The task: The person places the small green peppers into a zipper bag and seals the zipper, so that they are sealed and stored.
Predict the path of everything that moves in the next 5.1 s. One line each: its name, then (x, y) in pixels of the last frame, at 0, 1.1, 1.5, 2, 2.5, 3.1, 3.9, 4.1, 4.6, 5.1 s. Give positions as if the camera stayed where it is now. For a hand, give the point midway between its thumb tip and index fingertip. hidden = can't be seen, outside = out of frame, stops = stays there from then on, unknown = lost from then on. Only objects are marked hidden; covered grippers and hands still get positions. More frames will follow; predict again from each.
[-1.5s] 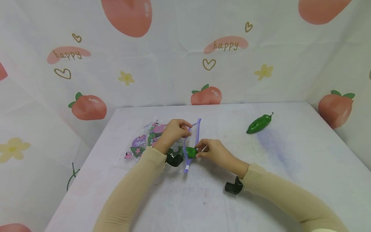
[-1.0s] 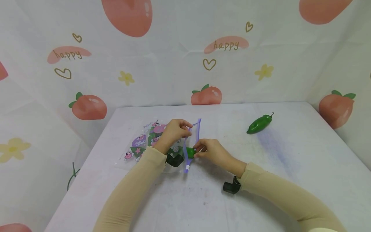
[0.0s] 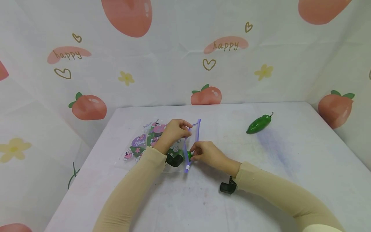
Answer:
right hand: (190, 158) (189, 158) (190, 154) (199, 147) (214, 135) (233, 118) (253, 113) (255, 115) (258, 119) (258, 122)

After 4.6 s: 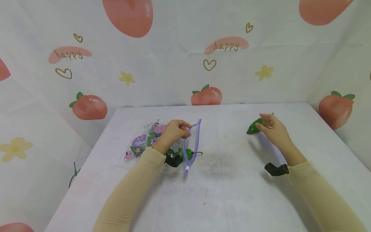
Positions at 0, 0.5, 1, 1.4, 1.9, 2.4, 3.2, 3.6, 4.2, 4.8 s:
small green pepper: (256, 126) (256, 126) (259, 125) (259, 124) (256, 121) (253, 119) (255, 119) stops

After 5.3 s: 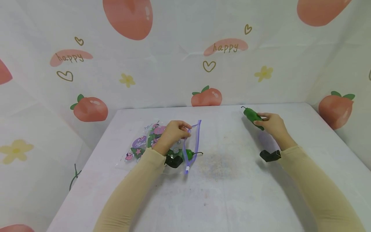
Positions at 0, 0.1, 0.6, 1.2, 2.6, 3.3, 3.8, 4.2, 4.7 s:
small green pepper: (253, 118) (253, 118) (250, 116) (244, 117) (234, 124) (229, 133) (225, 143) (222, 151) (219, 162)
right hand: (256, 118) (256, 117) (252, 116) (246, 117) (238, 127) (233, 136) (229, 146) (226, 153) (222, 164)

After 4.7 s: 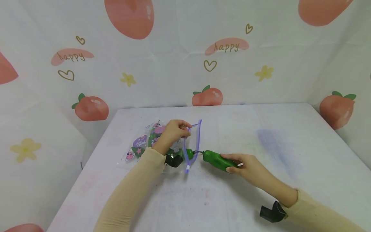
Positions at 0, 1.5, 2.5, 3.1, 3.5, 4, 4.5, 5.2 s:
small green pepper: (220, 161) (209, 156) (203, 151) (202, 148) (201, 147) (200, 147) (198, 147) (196, 146)
right hand: (222, 164) (212, 158) (207, 152) (206, 150) stops

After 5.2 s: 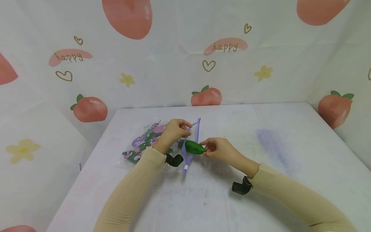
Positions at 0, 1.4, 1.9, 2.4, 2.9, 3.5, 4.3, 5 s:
small green pepper: (194, 147) (187, 148) (186, 148) (187, 146) stops
right hand: (202, 151) (192, 153) (191, 154) (192, 154) (193, 149) (196, 146) (193, 173) (188, 172)

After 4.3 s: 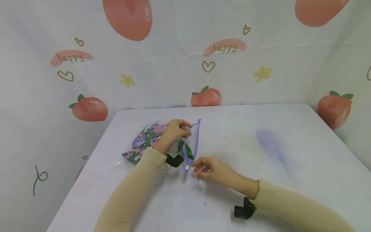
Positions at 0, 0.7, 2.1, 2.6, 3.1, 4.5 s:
printed clear zipper bag: (154, 142) (154, 143) (149, 139) (160, 145) stops
left hand: (190, 131) (190, 131) (182, 137) (184, 164) (184, 182) (187, 169)
right hand: (192, 173) (187, 172) (189, 168) stops

